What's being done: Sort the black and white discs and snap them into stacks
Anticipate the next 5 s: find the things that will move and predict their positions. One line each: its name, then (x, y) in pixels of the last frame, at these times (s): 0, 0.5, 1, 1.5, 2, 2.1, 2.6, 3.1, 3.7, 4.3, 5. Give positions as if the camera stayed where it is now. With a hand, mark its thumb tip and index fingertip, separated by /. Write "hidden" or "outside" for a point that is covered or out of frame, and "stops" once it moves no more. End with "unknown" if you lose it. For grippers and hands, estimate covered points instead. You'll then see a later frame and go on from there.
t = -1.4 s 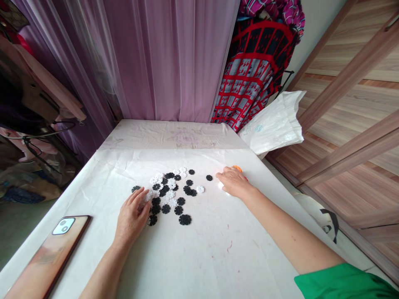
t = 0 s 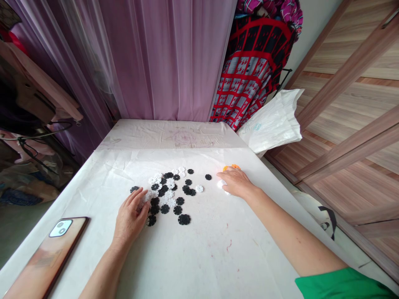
right hand: (226, 185)/(219, 181) (223, 187)/(217, 185) (228, 186)/(224, 184) (227, 185)/(223, 184) (226, 186)/(221, 182) (225, 185)/(222, 181) (230, 167)/(220, 168) (234, 168)/(221, 167) (240, 168)/(229, 163) (240, 174)/(229, 166) (236, 176)/(226, 167)

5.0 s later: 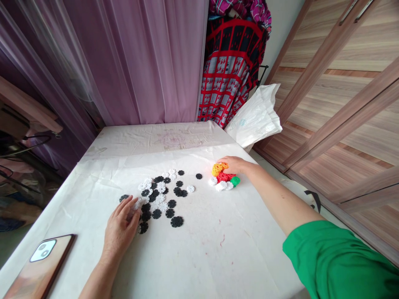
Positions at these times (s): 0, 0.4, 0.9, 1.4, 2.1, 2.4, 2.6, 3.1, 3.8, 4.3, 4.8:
white plastic disc: (191, 189) (191, 189) (191, 189) (191, 189) (192, 198) (192, 198) (192, 198) (192, 198) hidden hidden hidden
white plastic disc: hidden hidden hidden hidden hidden (162, 200) (162, 200) (165, 199) (192, 198) stops
right hand: (226, 172)/(216, 164) (227, 165)/(217, 160) (205, 193)/(198, 189) (191, 190)/(192, 189) (192, 198)/(192, 192) (179, 199)/(176, 196) (165, 201)/(165, 201) (165, 200)/(164, 196) (193, 199)/(192, 196) (222, 199)/(226, 189) (219, 196)/(222, 188)

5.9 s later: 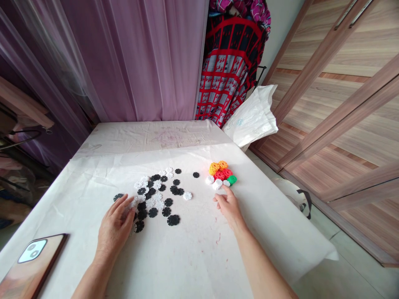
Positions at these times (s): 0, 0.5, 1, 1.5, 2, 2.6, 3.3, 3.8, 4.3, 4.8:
left hand: (138, 209)/(136, 198) (133, 208)/(134, 200) stops
right hand: (216, 195)/(219, 186) (213, 196)/(217, 188) (201, 195)/(206, 182) (201, 194)/(207, 182) (199, 194)/(206, 181) (195, 189)/(200, 175) (190, 201)/(190, 190) (188, 196)/(186, 193) (191, 188)/(191, 184) (189, 198)/(188, 195)

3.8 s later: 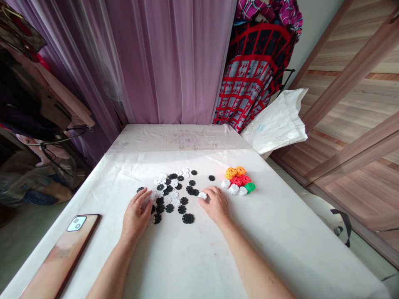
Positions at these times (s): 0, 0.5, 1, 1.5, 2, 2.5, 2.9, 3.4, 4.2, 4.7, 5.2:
white plastic disc: hidden (202, 199) (202, 198) (204, 189) (205, 190) (205, 190) (205, 190) hidden hidden hidden hidden
white plastic disc: hidden hidden hidden hidden hidden (179, 203) (179, 204) (194, 194) (206, 189) (207, 190) hidden
white plastic disc: hidden hidden hidden hidden hidden hidden (175, 195) (175, 195) (175, 195) (176, 195) (204, 192)
left hand: (151, 199)/(153, 192) (151, 200)/(153, 193) (150, 200)/(151, 193) (149, 201)/(151, 193) (176, 204)/(177, 198) (175, 204)/(178, 195) (134, 195)/(133, 187) stops
right hand: (202, 196)/(201, 193) (207, 189)/(206, 185) (204, 199)/(203, 195) (206, 189)/(205, 186) (217, 193)/(212, 192) (212, 198)/(207, 194) (178, 209)/(177, 202) (193, 196)/(195, 191) (206, 189)/(208, 186) (176, 199)/(175, 194) (198, 191)/(199, 187)

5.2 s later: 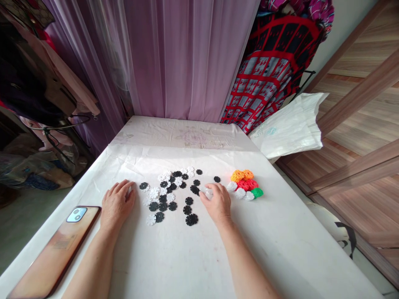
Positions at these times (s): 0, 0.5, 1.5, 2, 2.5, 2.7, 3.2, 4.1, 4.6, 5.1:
white plastic disc: (178, 181) (178, 181) (179, 181) (211, 189) (209, 190) (209, 190) (209, 189) (210, 189) (210, 189) hidden
white plastic disc: hidden hidden hidden hidden hidden hidden hidden (177, 186) (177, 184) (213, 188)
right hand: (202, 191)/(203, 187) (211, 189)/(212, 188) (179, 185)/(180, 181) (212, 191)/(214, 188) (220, 197)/(215, 192) (220, 197)/(214, 193) (211, 194)/(214, 192) (176, 189)/(175, 187) (177, 188)/(177, 184) (213, 189)/(213, 185)

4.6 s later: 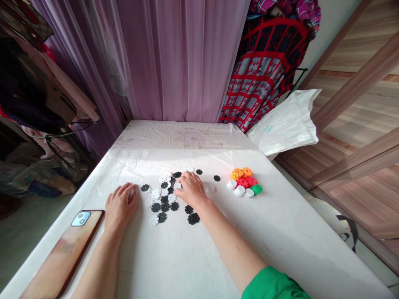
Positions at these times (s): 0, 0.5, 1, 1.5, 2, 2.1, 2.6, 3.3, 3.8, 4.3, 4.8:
white plastic disc: (178, 185) (214, 187) (211, 188) (211, 188) (210, 188) (210, 189) hidden hidden hidden hidden hidden
white plastic disc: (192, 173) (192, 173) (192, 173) (193, 174) (198, 172) (213, 174) (212, 186) (209, 189) (209, 189) hidden hidden
white plastic disc: hidden (191, 170) (191, 170) (191, 170) (191, 170) (191, 170) (191, 170) (193, 169) (197, 168) (214, 183) (210, 187)
right hand: (178, 189)/(178, 185) (214, 188)/(214, 184) (213, 188)/(212, 183) (194, 178)/(195, 175) (197, 175)/(198, 172) (208, 176)/(209, 174) (212, 188)/(212, 184) (195, 172)/(194, 166) (195, 170)/(196, 169) (213, 186)/(213, 183) (212, 191)/(213, 186)

